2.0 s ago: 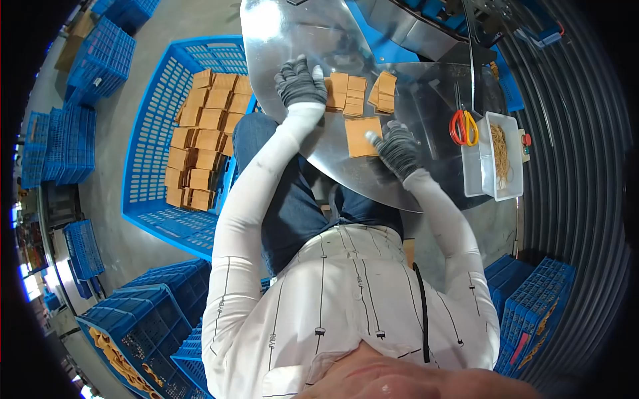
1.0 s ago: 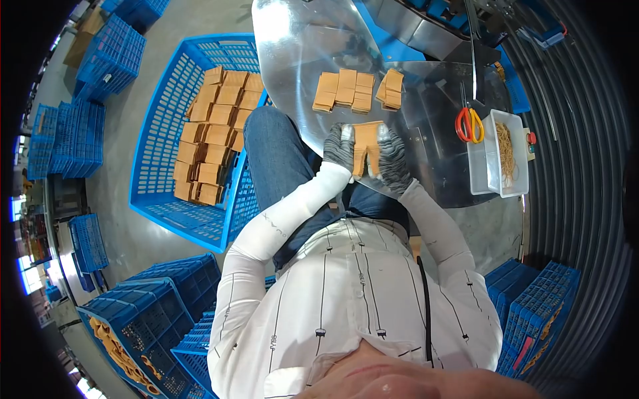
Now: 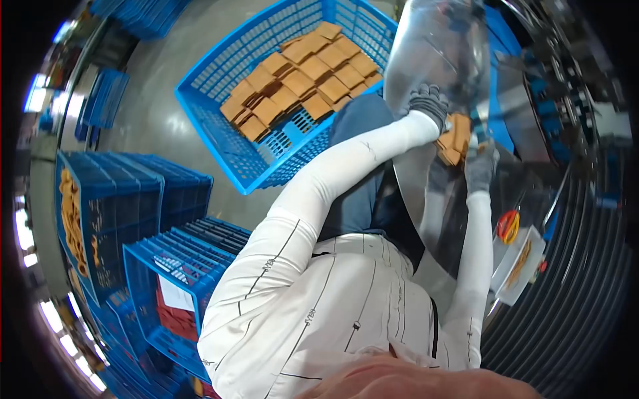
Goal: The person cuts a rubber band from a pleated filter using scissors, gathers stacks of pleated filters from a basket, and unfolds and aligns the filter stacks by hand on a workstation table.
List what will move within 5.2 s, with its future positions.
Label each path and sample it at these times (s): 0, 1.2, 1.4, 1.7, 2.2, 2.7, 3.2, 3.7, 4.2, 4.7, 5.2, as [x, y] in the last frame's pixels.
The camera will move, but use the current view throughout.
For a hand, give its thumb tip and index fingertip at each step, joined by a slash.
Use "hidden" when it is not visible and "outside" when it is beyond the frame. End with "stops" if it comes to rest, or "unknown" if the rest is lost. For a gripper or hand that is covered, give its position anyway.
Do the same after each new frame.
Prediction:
tan pleated filter stack: hidden [268, 110] [269, 113] [278, 85] [448, 160] [454, 218] [460, 195] [454, 185] [452, 186] [448, 192] [444, 197]
left hand: [450, 122]/[440, 95] [264, 113]/[262, 118] [265, 115]/[266, 120] [266, 90]/[263, 87] [433, 136]/[435, 123] [459, 192]/[461, 182] [460, 176]/[461, 165] [451, 162]/[451, 159] [454, 164]/[453, 153] [451, 164]/[455, 176] [452, 175]/[443, 171]
right hand: [474, 141]/[488, 140] [403, 173]/[401, 172] [409, 180]/[406, 178] [420, 172]/[412, 169] [451, 182]/[454, 168] [449, 222]/[454, 212] [526, 262]/[532, 265] [464, 191]/[460, 184] [474, 182]/[475, 174] [472, 193]/[464, 184] [468, 193]/[454, 193]

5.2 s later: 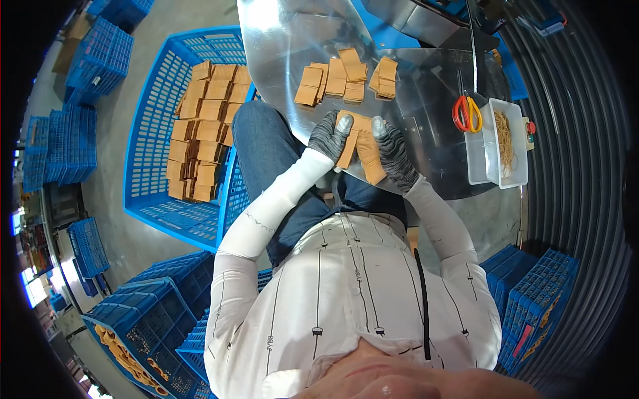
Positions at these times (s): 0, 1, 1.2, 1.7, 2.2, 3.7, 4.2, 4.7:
tan pleated filter stack: hidden hidden hidden [206, 176] [205, 175] [385, 148] [385, 151] [378, 124]
left hand: [350, 117]/[347, 117] [344, 56]/[325, 46] [273, 71]/[270, 66] [221, 192]/[221, 193] [205, 173]/[204, 178] [378, 133]/[372, 117] [381, 139]/[373, 128] [370, 122]/[358, 100]
right hand: [374, 122]/[368, 131] [388, 70]/[407, 61] [377, 110]/[380, 98] [328, 143]/[327, 137] [327, 137]/[328, 134] [531, 137]/[532, 137] [397, 147]/[407, 132] [387, 126]/[401, 105]

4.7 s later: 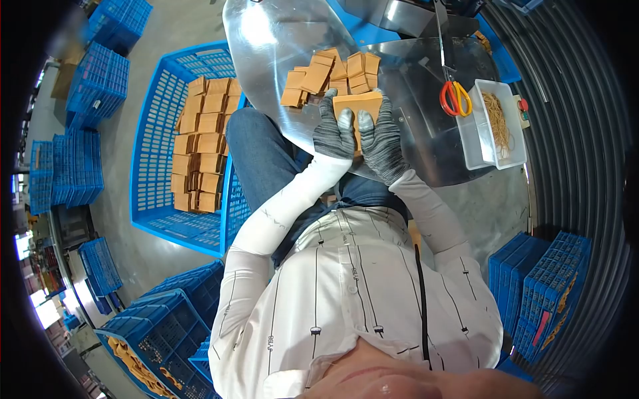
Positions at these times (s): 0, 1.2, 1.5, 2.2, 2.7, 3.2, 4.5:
tan pleated filter stack: [357, 114] [352, 134] [358, 142] [352, 56] [342, 67] stops
left hand: [347, 112]/[335, 94] [340, 121]/[331, 108] [346, 120]/[349, 115] [351, 52]/[336, 35] [345, 137]/[332, 125] [343, 117]/[340, 116] [351, 105]/[369, 115]
right hand: [364, 114]/[378, 93] [360, 119]/[374, 101] [372, 117]/[366, 118] [400, 57]/[416, 56] [368, 128]/[377, 122] [369, 121]/[370, 121] [386, 117]/[373, 114]

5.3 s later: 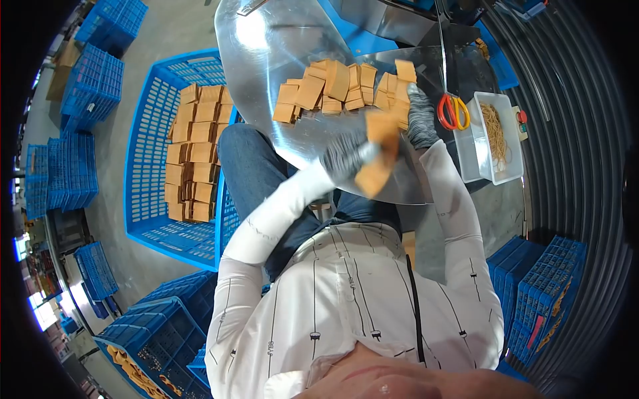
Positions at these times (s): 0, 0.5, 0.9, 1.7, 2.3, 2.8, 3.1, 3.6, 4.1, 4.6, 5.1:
tan pleated filter stack: hidden hidden [199, 194] [204, 173] [226, 154] [355, 162] [381, 198] [371, 154] [364, 148] [356, 146] [362, 149]
left hand: [376, 150]/[386, 148] [316, 86]/[306, 69] [209, 200]/[204, 203] [203, 171]/[206, 182] [224, 176]/[202, 148] [329, 142]/[336, 121] [366, 165]/[374, 153] [362, 137]/[356, 124] [350, 131]/[341, 113] [344, 141]/[339, 131] [355, 148]/[346, 138]
right hand: [411, 86]/[403, 86] [394, 112]/[403, 96] [258, 184]/[247, 178] [173, 137]/[176, 144] [235, 146]/[229, 140] [355, 172]/[350, 145] [392, 186]/[380, 177] [513, 137]/[514, 140] [376, 147]/[374, 138] [364, 154]/[368, 131] [381, 133]/[386, 120]

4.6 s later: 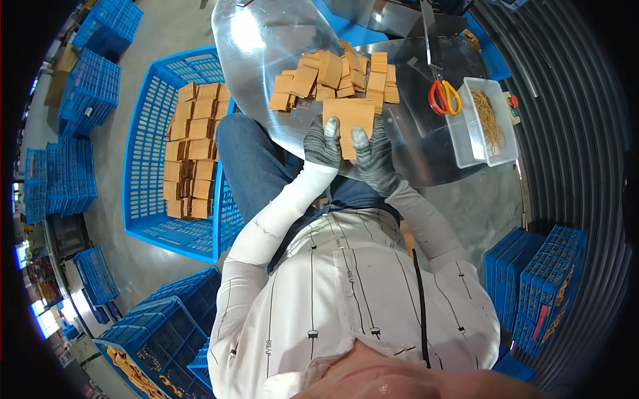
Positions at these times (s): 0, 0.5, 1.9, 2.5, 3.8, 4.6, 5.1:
tan pleated filter stack: [348, 124] [355, 128] [350, 153] [286, 81] stops
thin tan pleated filter stack: hidden [337, 111] [337, 111] [337, 111] [341, 147] [336, 131] [312, 52]
left hand: [336, 118]/[332, 112] [348, 127]/[339, 120] [332, 118]/[352, 127] [280, 71]/[268, 67] [327, 124]/[327, 123] [322, 116]/[335, 121] [313, 51]/[302, 41]
right hand: [356, 129]/[359, 109] [372, 110]/[376, 100] [385, 126]/[371, 123] [385, 87]/[395, 78] [354, 129]/[350, 128] [366, 118]/[357, 131] [373, 50]/[383, 45]

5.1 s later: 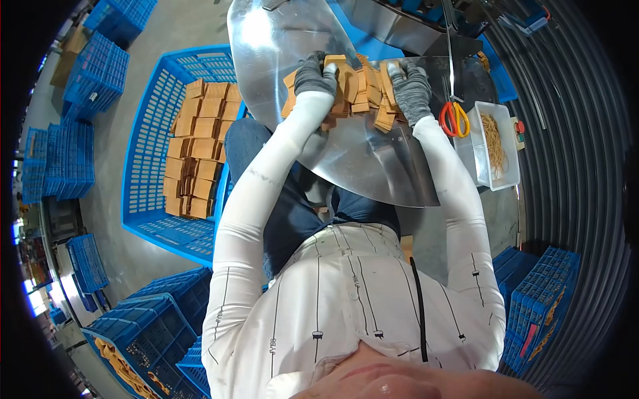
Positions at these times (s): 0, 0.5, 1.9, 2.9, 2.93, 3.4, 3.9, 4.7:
tan pleated filter stack: hidden hidden [209, 189] [169, 157] [166, 150] [318, 139] [364, 182] [366, 144]
left hand: [333, 64]/[323, 52] [310, 76]/[306, 68] [225, 200]/[224, 203] [175, 164]/[172, 161] [174, 159]/[172, 154] [285, 132]/[283, 110] [349, 159]/[354, 148] [354, 136]/[347, 124]
right hand: [393, 69]/[402, 64] [398, 89]/[400, 81] [316, 163]/[319, 159] [270, 159]/[271, 155] [263, 155]/[264, 154] [328, 146]/[327, 122] [373, 173]/[358, 164] [437, 145]/[440, 134]

